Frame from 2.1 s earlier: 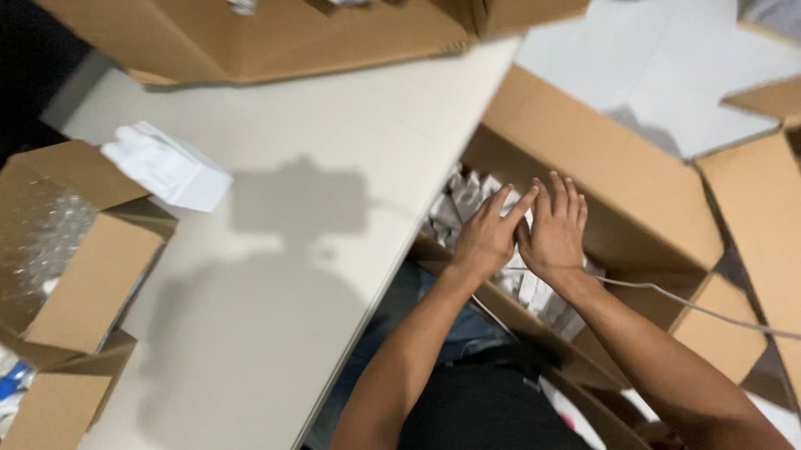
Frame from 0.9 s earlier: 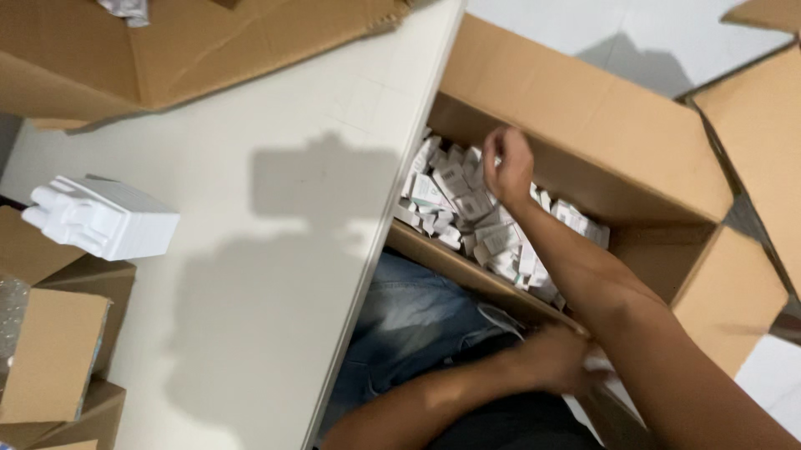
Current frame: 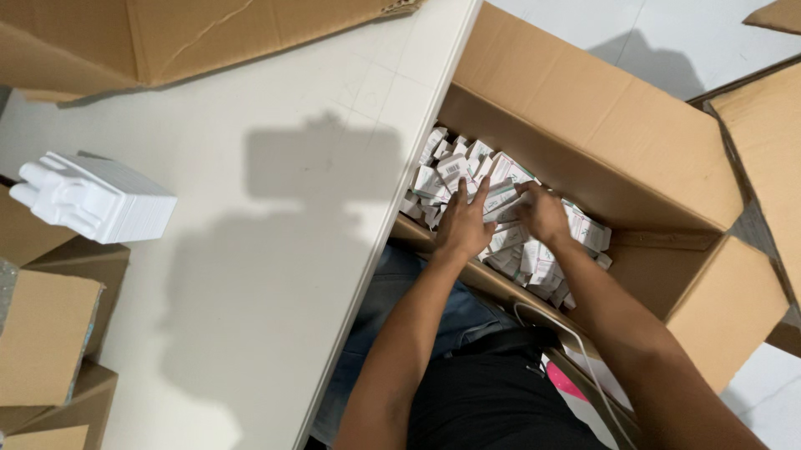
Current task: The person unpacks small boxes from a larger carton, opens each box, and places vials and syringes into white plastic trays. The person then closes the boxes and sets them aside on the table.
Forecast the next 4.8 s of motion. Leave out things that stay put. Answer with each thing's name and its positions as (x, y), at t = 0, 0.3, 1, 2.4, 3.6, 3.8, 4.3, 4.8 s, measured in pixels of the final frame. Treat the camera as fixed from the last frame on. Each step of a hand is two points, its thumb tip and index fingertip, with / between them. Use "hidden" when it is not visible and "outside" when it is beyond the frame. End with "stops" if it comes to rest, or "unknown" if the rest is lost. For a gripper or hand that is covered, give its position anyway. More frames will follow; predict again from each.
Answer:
small white Rx medicine box: (506, 204) (520, 202) (532, 255) outside outside outside outside outside
left hand: (494, 224)/(485, 174) (499, 228)/(479, 172) (531, 281)/(520, 201) outside outside (3, 421)/outside outside outside
right hand: (519, 212)/(520, 190) (538, 193)/(536, 160) (563, 261)/(567, 239) (347, 417)/(313, 380) (55, 435)/outside (17, 412)/outside (14, 425)/outside outside

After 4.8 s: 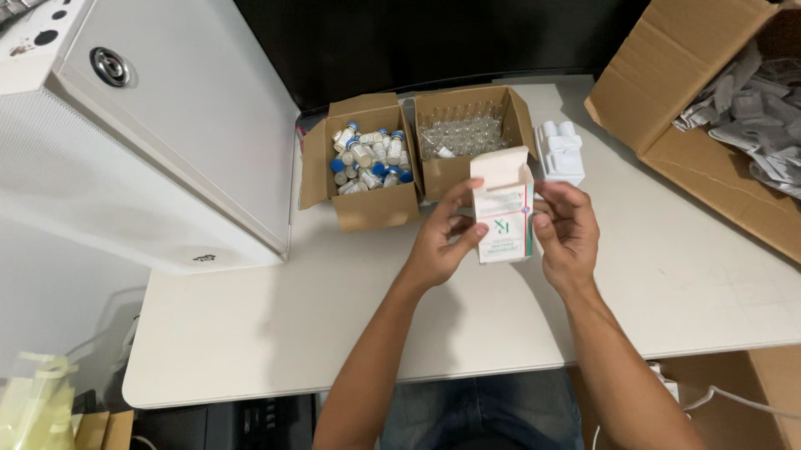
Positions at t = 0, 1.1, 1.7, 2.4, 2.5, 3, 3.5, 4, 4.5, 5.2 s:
small white Rx medicine box: (503, 215) (492, 242) (490, 258) (493, 249) (490, 251) (496, 227) (484, 216) stops
left hand: (484, 227)/(477, 180) (477, 237)/(466, 213) (477, 233)/(480, 216) (477, 231)/(476, 214) (477, 233)/(475, 214) (494, 257)/(481, 219) (464, 226)/(453, 211) (467, 229)/(459, 211) (464, 227)/(445, 198) (464, 229)/(437, 199)
right hand: (541, 217)/(547, 191) (520, 234)/(517, 214) (514, 228)/(511, 214) (512, 223)/(518, 207) (511, 229)/(513, 212) (537, 212)/(539, 208) (527, 218)/(534, 216) (526, 219)/(534, 198) stops

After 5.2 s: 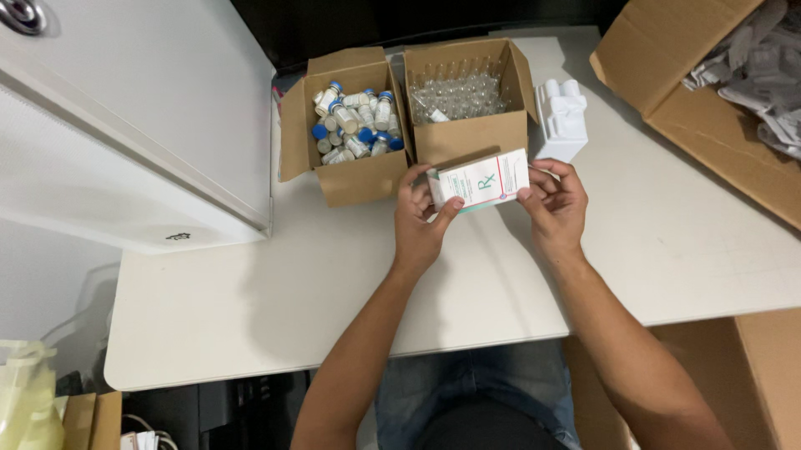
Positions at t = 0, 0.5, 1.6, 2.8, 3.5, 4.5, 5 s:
small white Rx medicine box: (481, 181) (484, 182) (481, 174) (477, 214) (472, 229) (435, 240) (435, 240)
stack of white plastic trays: (561, 120) (561, 120) (561, 120) (561, 120) (561, 120) (582, 181) (594, 187)
left hand: (459, 199)/(429, 165) (457, 201)/(432, 161) (465, 206)/(432, 162) (465, 207)/(460, 175) (459, 260)/(464, 205) (602, 214)/(519, 159) (601, 209)/(543, 156)
right hand: (523, 189)/(536, 165) (533, 188)/(531, 170) (523, 188)/(528, 167) (489, 266)/(480, 253) (518, 228)/(513, 222) (599, 205)/(611, 207) (617, 219)/(635, 183)

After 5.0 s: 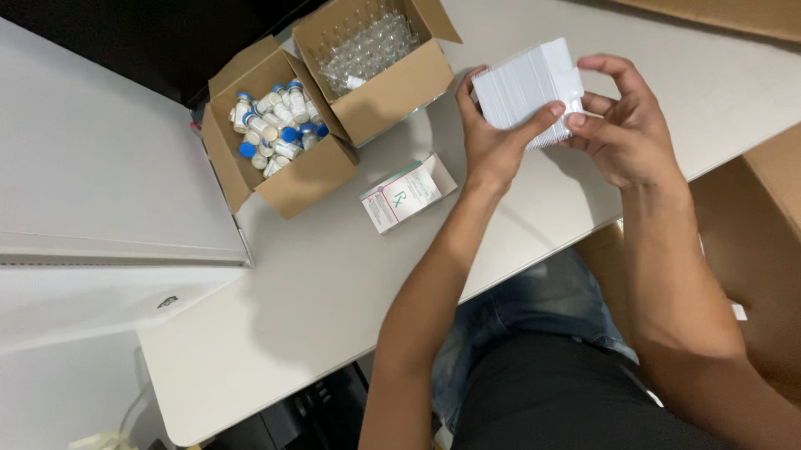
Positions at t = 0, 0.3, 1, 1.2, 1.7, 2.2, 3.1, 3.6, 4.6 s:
stack of white plastic trays: (527, 91) (531, 100) (532, 82) (539, 59) (545, 54) stops
single white plastic tray: hidden hidden (593, 75) (610, 54) (503, 84) (489, 116) (490, 145) (484, 160) (425, 198)
left hand: (555, 110)/(482, 68) (559, 121)/(492, 64) (556, 108)/(504, 87) (563, 86)/(484, 60) (522, 104)/(481, 67) (487, 162)/(477, 123) (491, 185)/(473, 144) (459, 197)/(444, 166) (322, 131)/(317, 109)
right hand: (573, 116)/(587, 65) (569, 94)/(583, 57) (601, 70)/(589, 60) (621, 49)/(620, 35) (528, 83)/(525, 63) (492, 125)/(479, 122) (490, 151)/(484, 141) (497, 155)/(497, 117) (455, 149)/(441, 128)

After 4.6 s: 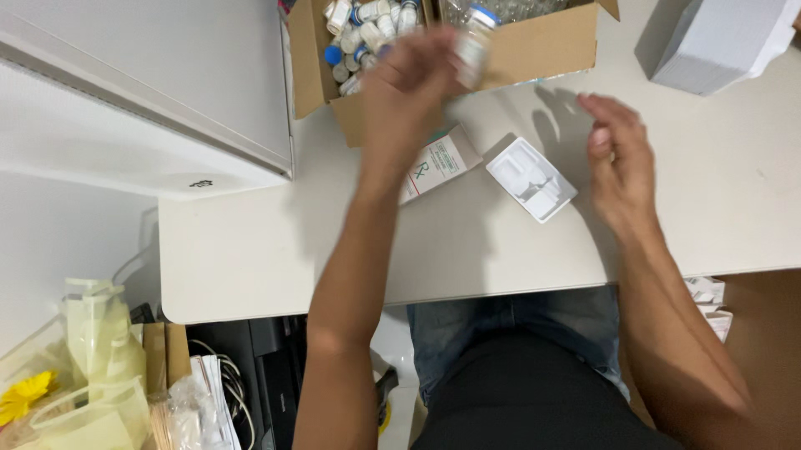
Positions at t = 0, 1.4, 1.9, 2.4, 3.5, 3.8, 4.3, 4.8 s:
single white plastic tray: (531, 179) (567, 187) (542, 154) (550, 157) (550, 158) (549, 156) (543, 151) (545, 157)
blue-capped glass vial: (473, 48) (602, 144) (602, 149) (551, 176) (554, 172) (553, 167) (549, 159) (547, 172)
left hand: (449, 65)/(452, 36) (548, 178)/(534, 166) (530, 159)/(530, 150) (535, 157)/(530, 144) (540, 170)/(539, 151) (543, 175)/(543, 154) (545, 177)/(533, 149) (542, 178)/(534, 153)
right hand: (592, 133)/(585, 103) (601, 158)/(618, 139) (585, 175)/(624, 147) (545, 207)/(560, 183) (540, 202)/(559, 201) (539, 197)/(557, 198) (552, 183)/(562, 187) (543, 196)/(557, 191)

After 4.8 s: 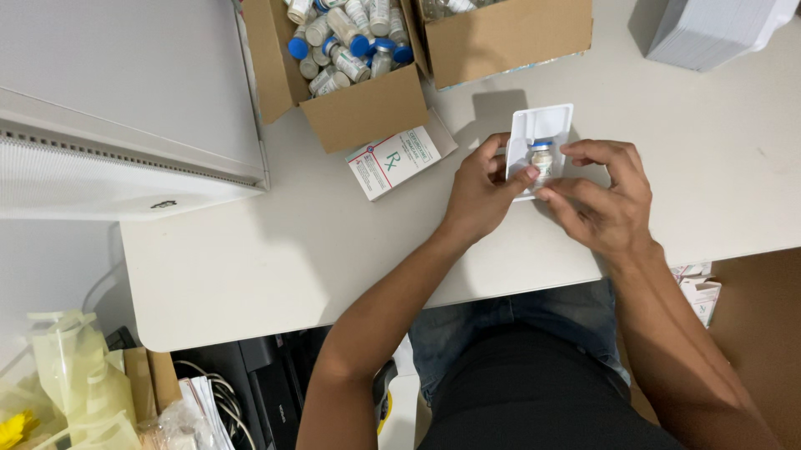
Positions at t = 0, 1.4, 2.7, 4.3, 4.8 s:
single white plastic tray: (538, 150) (544, 147) (554, 157) (543, 148) (542, 149)
blue-capped glass vial: (539, 164) (544, 160) (556, 169) (540, 164) (539, 166)
left hand: (534, 170)/(524, 141) (537, 168)/(529, 153) (547, 191)/(519, 139) outside unknown
right hand: (537, 192)/(553, 187) (540, 189)/(560, 133) (560, 164)/(601, 108) (530, 175)/(556, 149) (529, 177)/(555, 151)

